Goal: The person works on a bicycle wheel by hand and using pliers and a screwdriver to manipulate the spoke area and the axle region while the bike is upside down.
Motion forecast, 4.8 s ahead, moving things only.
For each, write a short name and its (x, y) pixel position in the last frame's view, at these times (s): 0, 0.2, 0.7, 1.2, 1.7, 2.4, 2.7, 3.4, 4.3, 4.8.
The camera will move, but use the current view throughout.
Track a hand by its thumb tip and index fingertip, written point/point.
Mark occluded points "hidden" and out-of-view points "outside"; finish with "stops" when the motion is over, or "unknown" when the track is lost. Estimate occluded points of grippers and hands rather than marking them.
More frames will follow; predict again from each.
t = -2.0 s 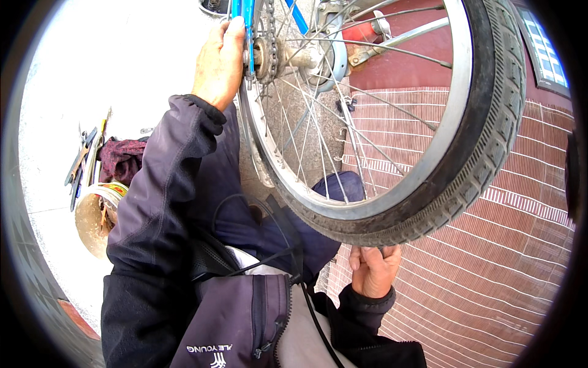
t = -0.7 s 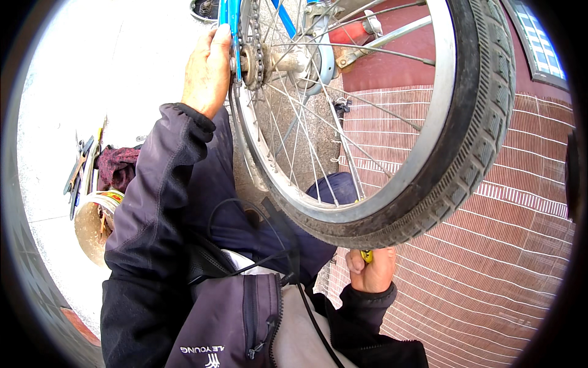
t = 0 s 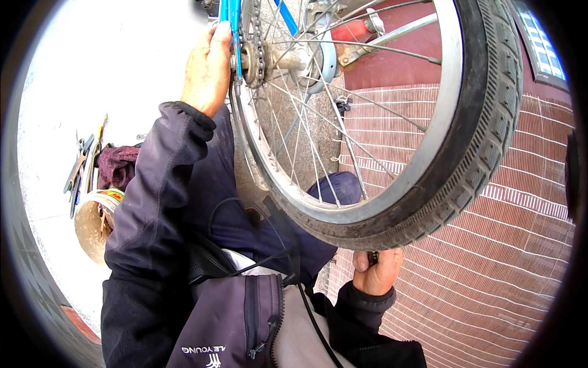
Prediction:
yellow and black screwdriver: (372, 256) (381, 255) (395, 256) (357, 217) (377, 214) (374, 211) (368, 213) (358, 214) stops
left hand: (227, 26)/(229, 34) (225, 26)/(230, 34) (222, 25)/(228, 36) (203, 42)/(211, 47) (184, 21)/(195, 29) (192, 22)/(203, 30) (187, 23)/(198, 29) (190, 25)/(202, 30) (187, 26)/(199, 29) (193, 27)/(205, 31)
right hand: (380, 237)/(380, 227) (369, 242)/(381, 225) (375, 249)/(406, 242) (340, 264)/(388, 251) (358, 260)/(401, 241) (352, 266)/(397, 241) (349, 264)/(395, 244) (343, 268)/(379, 244) (342, 259)/(383, 239) (341, 257)/(383, 237)

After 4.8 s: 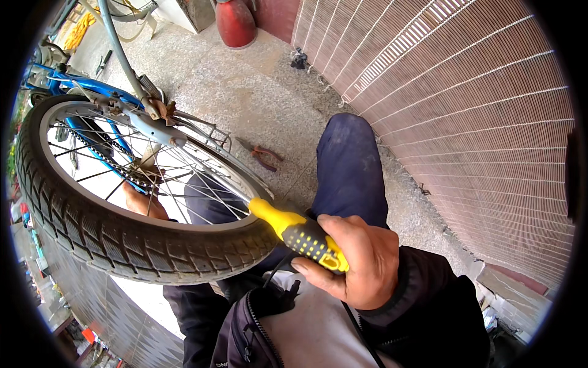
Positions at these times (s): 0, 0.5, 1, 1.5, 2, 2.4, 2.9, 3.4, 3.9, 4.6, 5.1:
yellow and black screwdriver: (265, 210) (262, 209) (266, 206) (264, 209) (271, 202) (275, 203) (351, 214) (345, 240) (327, 246) (271, 217) (264, 221)
right hand: (303, 257)/(324, 215) (301, 258)/(323, 217) (303, 251)/(325, 213) (303, 254)/(318, 215) (305, 246)/(329, 208) (314, 240)/(326, 208) (333, 227)/(348, 203) (324, 242)/(343, 211) (300, 253)/(322, 219) (292, 257)/(309, 219) (288, 257)/(295, 235)

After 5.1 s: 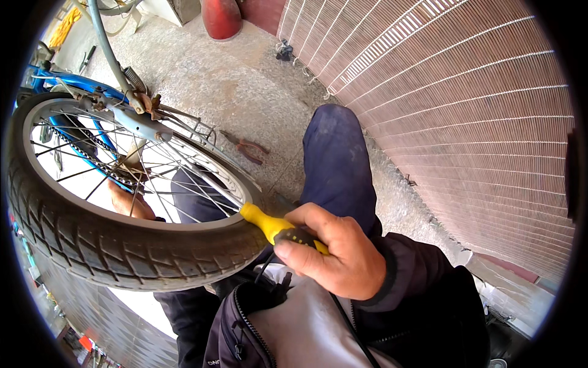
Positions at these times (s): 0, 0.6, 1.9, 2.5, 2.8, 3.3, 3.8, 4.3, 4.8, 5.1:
yellow and black screwdriver: (255, 215) (256, 211) (263, 198) (259, 201) (261, 200) (256, 206) (262, 200) (309, 224) (346, 220) (338, 220)
left hand: (109, 176)/(122, 162) (109, 177)/(122, 163) (109, 179)/(125, 164) (111, 180)/(128, 164) (110, 181)/(125, 166) (112, 181)/(124, 168) (115, 184)/(125, 169) (119, 178)/(129, 158) (128, 173)/(132, 156) (127, 172)/(130, 156)
right hand: (282, 252)/(287, 229) (290, 247)/(292, 214) (289, 233)/(291, 198) (281, 238)/(286, 200) (285, 243)/(292, 191) (288, 242)/(286, 210) (289, 234)/(298, 195) (302, 228)/(287, 199) (318, 223)/(317, 190) (313, 219)/(308, 188)

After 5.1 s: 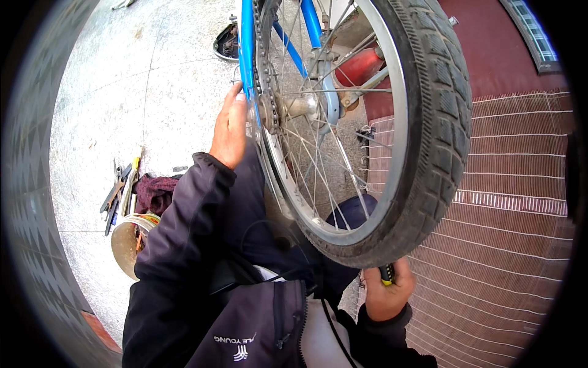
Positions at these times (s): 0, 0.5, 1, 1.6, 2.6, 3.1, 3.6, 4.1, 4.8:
yellow and black screwdriver: (386, 271) (389, 271) (379, 268) (402, 190) (343, 135) (369, 126) (371, 114) (375, 106) (385, 95)
left hand: (238, 96)/(239, 85) (244, 99)/(244, 88) (242, 94)/(243, 85) (232, 101)/(247, 98) (206, 107)/(215, 96) stops
right hand: (368, 263)/(381, 245) (367, 263)/(378, 247) (362, 261)/(370, 247) (400, 224)/(410, 201) (352, 154)/(343, 139) (383, 133)/(374, 126) (385, 123)/(379, 112) (385, 116)/(381, 101) (395, 106)/(394, 88)

